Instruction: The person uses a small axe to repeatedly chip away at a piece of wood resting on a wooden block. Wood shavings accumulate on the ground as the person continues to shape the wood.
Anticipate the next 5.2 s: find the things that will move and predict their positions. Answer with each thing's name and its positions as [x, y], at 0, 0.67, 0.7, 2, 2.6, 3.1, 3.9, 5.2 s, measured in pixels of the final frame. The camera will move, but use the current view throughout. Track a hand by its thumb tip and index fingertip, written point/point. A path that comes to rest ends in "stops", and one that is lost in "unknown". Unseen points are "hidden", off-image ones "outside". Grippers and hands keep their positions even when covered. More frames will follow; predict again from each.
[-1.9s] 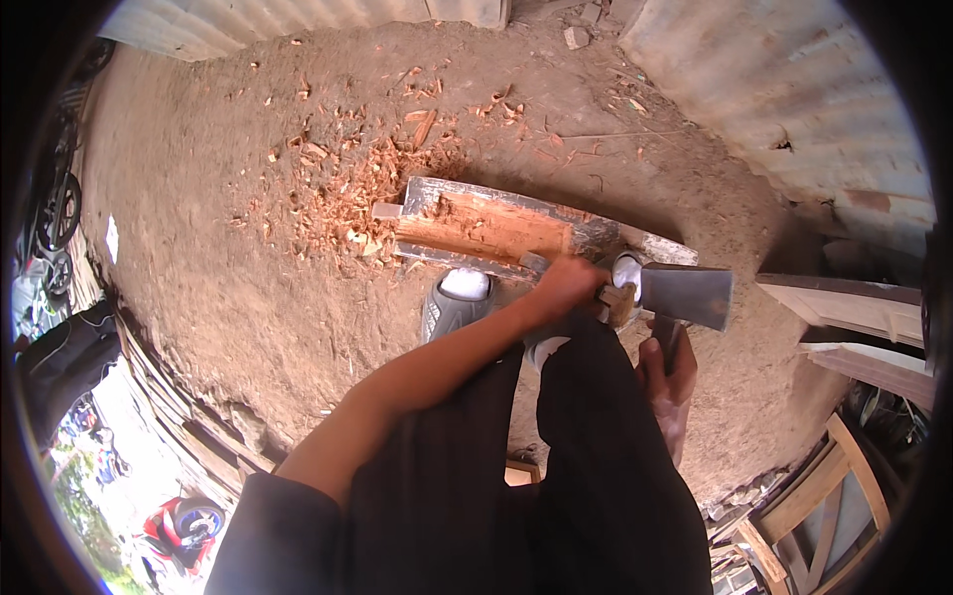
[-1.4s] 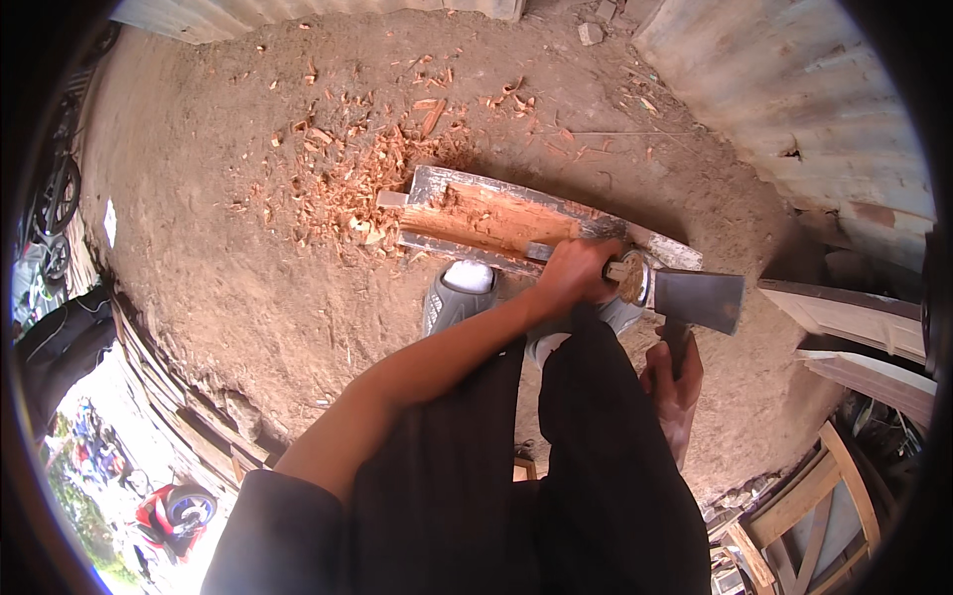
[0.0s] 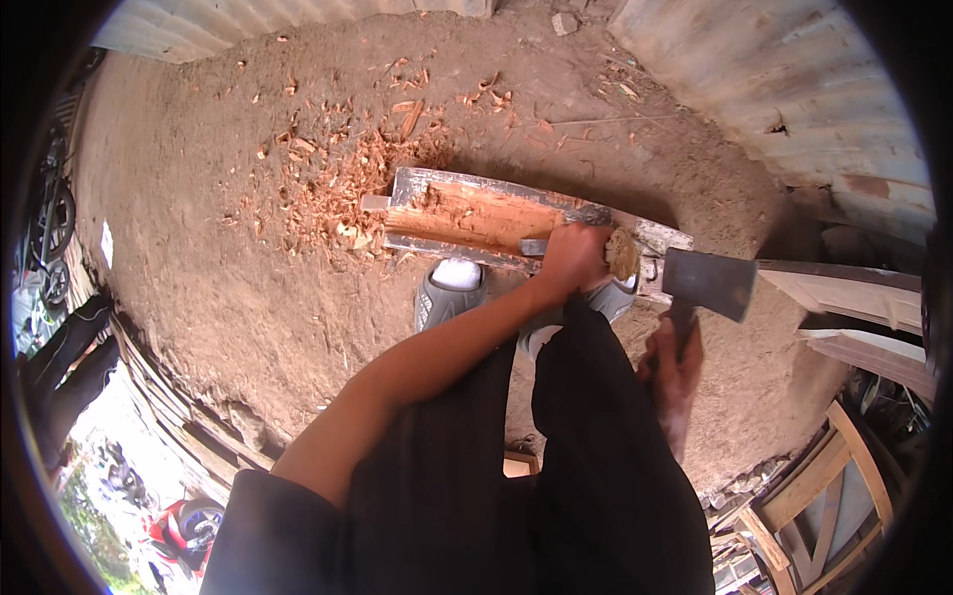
small axe: [698, 297] [659, 284] [656, 282] [673, 272] [670, 273] [645, 270] [669, 271] [641, 274]
chisel with frayed wooden handle: [575, 251] [562, 251] [558, 249] [560, 244] [552, 243] [547, 244] stops
left hand: [617, 264]/[608, 248] [602, 264]/[598, 249] [600, 265]/[595, 250] [605, 254]/[593, 239] [598, 254]/[586, 239] [594, 254]/[584, 238] [597, 251]/[585, 233] [580, 254]/[578, 244]
right hand: [667, 320]/[662, 317] [643, 312]/[641, 315] [639, 313]/[639, 316] [649, 301]/[645, 303] [649, 301]/[644, 306] [629, 299]/[626, 304] [648, 296]/[642, 300] [624, 303]/[621, 303]

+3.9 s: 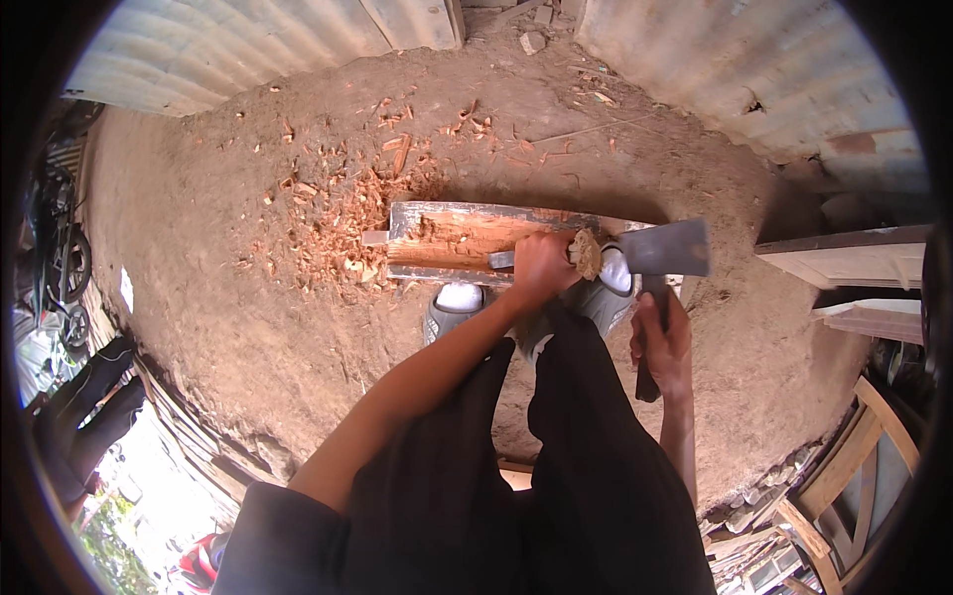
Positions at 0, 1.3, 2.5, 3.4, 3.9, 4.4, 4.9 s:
small axe: [660, 269] [634, 277] [665, 268] [632, 281] [654, 273] [639, 277] [651, 264]
left hand: [591, 260]/[578, 244] [576, 265]/[573, 255] [577, 270]/[573, 255] [577, 267]/[571, 256] [569, 269]/[567, 254] stops
right hand: [641, 296]/[638, 302] [619, 307]/[618, 308] [647, 292]/[643, 304] [616, 301]/[616, 306] [634, 295]/[627, 298] [618, 298]/[618, 294] [636, 285]/[635, 298]

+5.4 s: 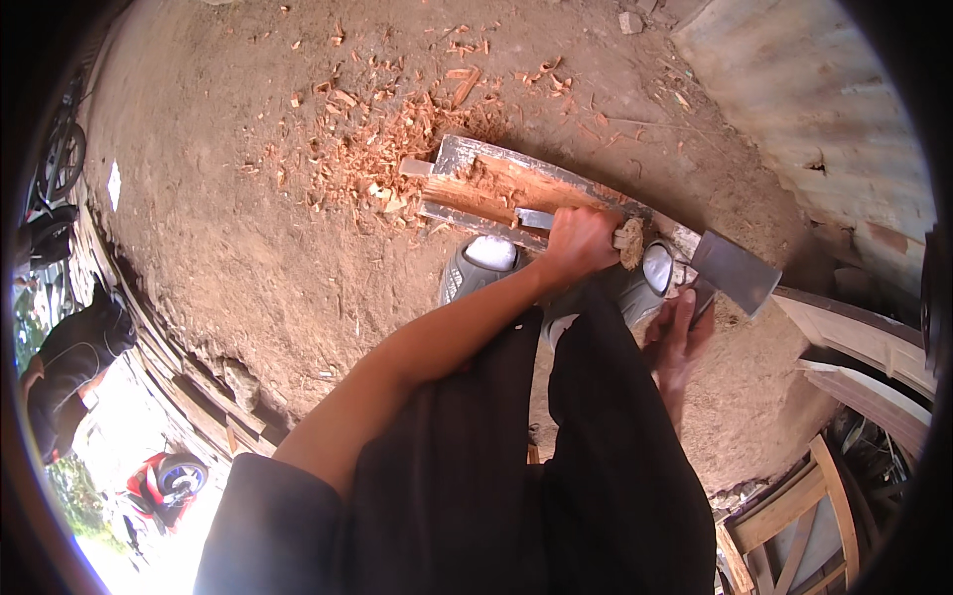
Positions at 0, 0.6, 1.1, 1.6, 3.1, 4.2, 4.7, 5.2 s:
small axe: [722, 281] [675, 269] [721, 282] [666, 268] [676, 260] [667, 254] [699, 267] [701, 279]
chisel with frayed wooden handle: [576, 231] [569, 230] [575, 228] [566, 229] [558, 220] stops
left hand: [611, 246]/[610, 233] [605, 242]/[602, 228] [606, 246]/[608, 227] [601, 247]/[601, 230] [595, 235]/[592, 214] [585, 231]/[583, 216] [598, 239]/[591, 221] [590, 245]/[588, 227]
right hand: [689, 290]/[678, 289] [656, 291]/[655, 294] [686, 293]/[672, 298] [646, 292]/[642, 293] [657, 284]/[653, 290] [648, 284]/[644, 284] [671, 278]/[662, 282] [669, 285]/[654, 294]

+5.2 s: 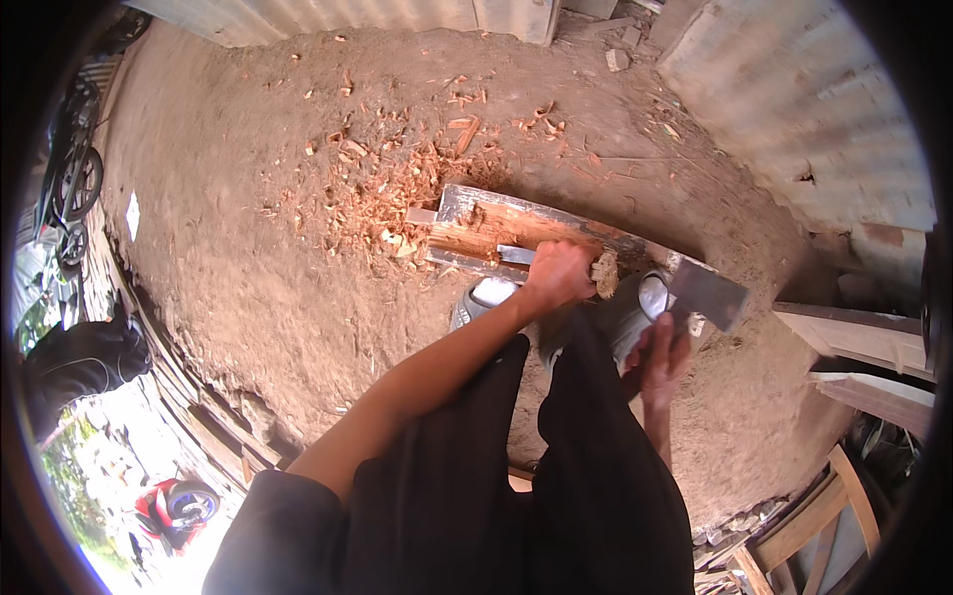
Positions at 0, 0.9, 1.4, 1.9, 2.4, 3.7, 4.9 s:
small axe: [697, 305] [683, 303] [630, 285] [682, 322] [699, 447] [651, 318] [685, 280]
chisel with frayed wooden handle: [555, 263] [547, 260] [536, 258] [529, 260] [467, 212] [414, 250] [435, 248]
left hand: [591, 280]/[589, 263] [574, 277]/[573, 257] [574, 281]/[568, 260] [563, 276]/[565, 261] [479, 220]/[485, 204] [423, 246]/[428, 238] [455, 242]/[464, 237]
right hand: [666, 313]/[653, 323] [655, 316]/[645, 320] [613, 314]/[615, 319] [664, 344]/[657, 353] [663, 479]/[655, 475] [634, 353]/[631, 362] [669, 315]/[696, 305]

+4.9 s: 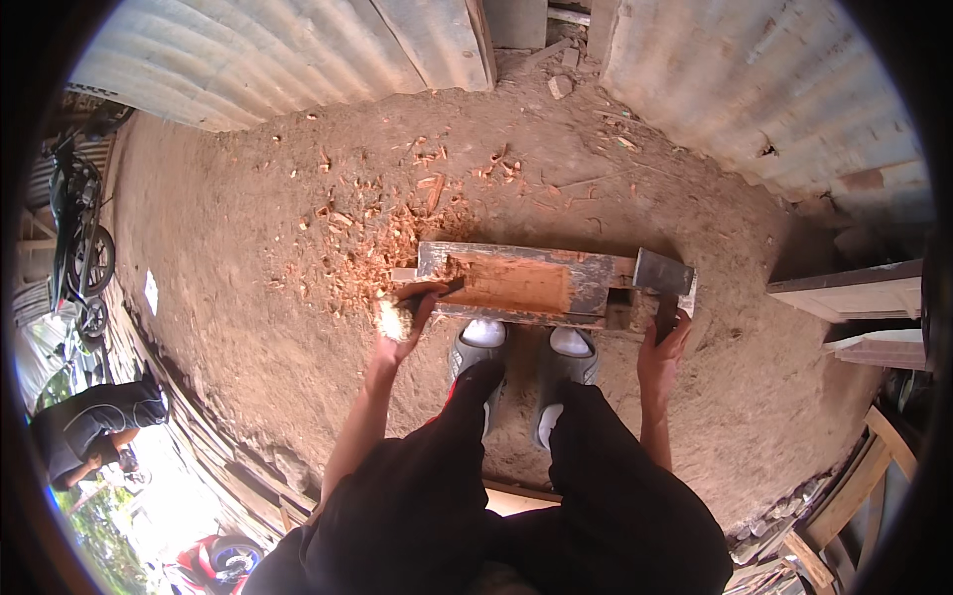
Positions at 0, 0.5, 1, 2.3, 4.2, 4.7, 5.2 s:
small axe: [664, 286] [663, 284] [661, 284] [664, 286] [635, 254] [725, 314] [670, 305]
chisel with frayed wooden handle: [418, 302] [421, 291] [488, 302] [478, 292] [373, 321] [291, 368] [301, 324]
left hand: [435, 294]/[442, 287] [437, 278]/[442, 270] [506, 295]/[512, 290] [493, 286]/[499, 277] [395, 308]/[393, 291] [289, 351]/[292, 340] [317, 318]/[316, 306]
right hand: [654, 323]/[679, 308] [676, 320]/[664, 319] [672, 316]/[670, 302] [650, 323]/[673, 309] [640, 273]/[663, 256] [690, 335]/[701, 327] [647, 343]/[656, 324]

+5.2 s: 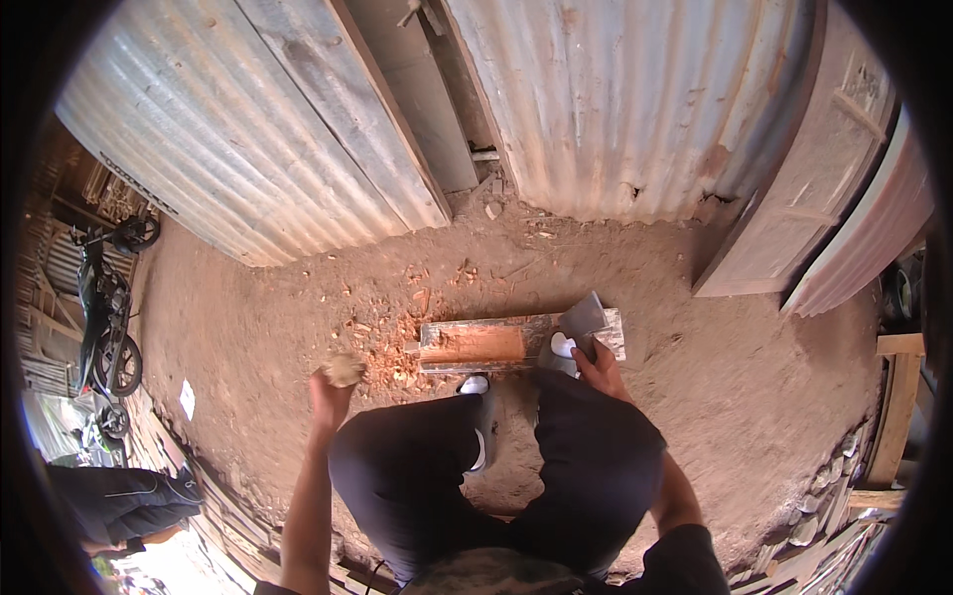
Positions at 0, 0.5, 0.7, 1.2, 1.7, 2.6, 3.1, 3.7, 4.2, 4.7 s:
small axe: [584, 326] [562, 344] [565, 348] [566, 363] [576, 329] [572, 362] [579, 349] [561, 339] [562, 338] [559, 327]
chisel with frayed wooden handle: [343, 372] [507, 370] [502, 378] [499, 363] [513, 346] [518, 344] [519, 344] [517, 339] [520, 338] [471, 304]
left hand: [354, 367]/[352, 361] [516, 385]/[521, 365] [516, 389]/[522, 370] [519, 379]/[519, 359] [528, 364]/[528, 345] [527, 365]/[534, 338] [527, 362]/[533, 338] [526, 354]/[531, 327] [529, 345]/[528, 326] [473, 287]/[474, 280]
right hand: [574, 355]/[582, 344] [556, 365]/[565, 362] [554, 369]/[563, 368] [557, 380]/[568, 377] [562, 349]/[568, 350] [556, 374]/[555, 360] [562, 363]/[562, 352] [547, 356]/[549, 345] [554, 353]/[561, 341] [548, 347]/[560, 356]

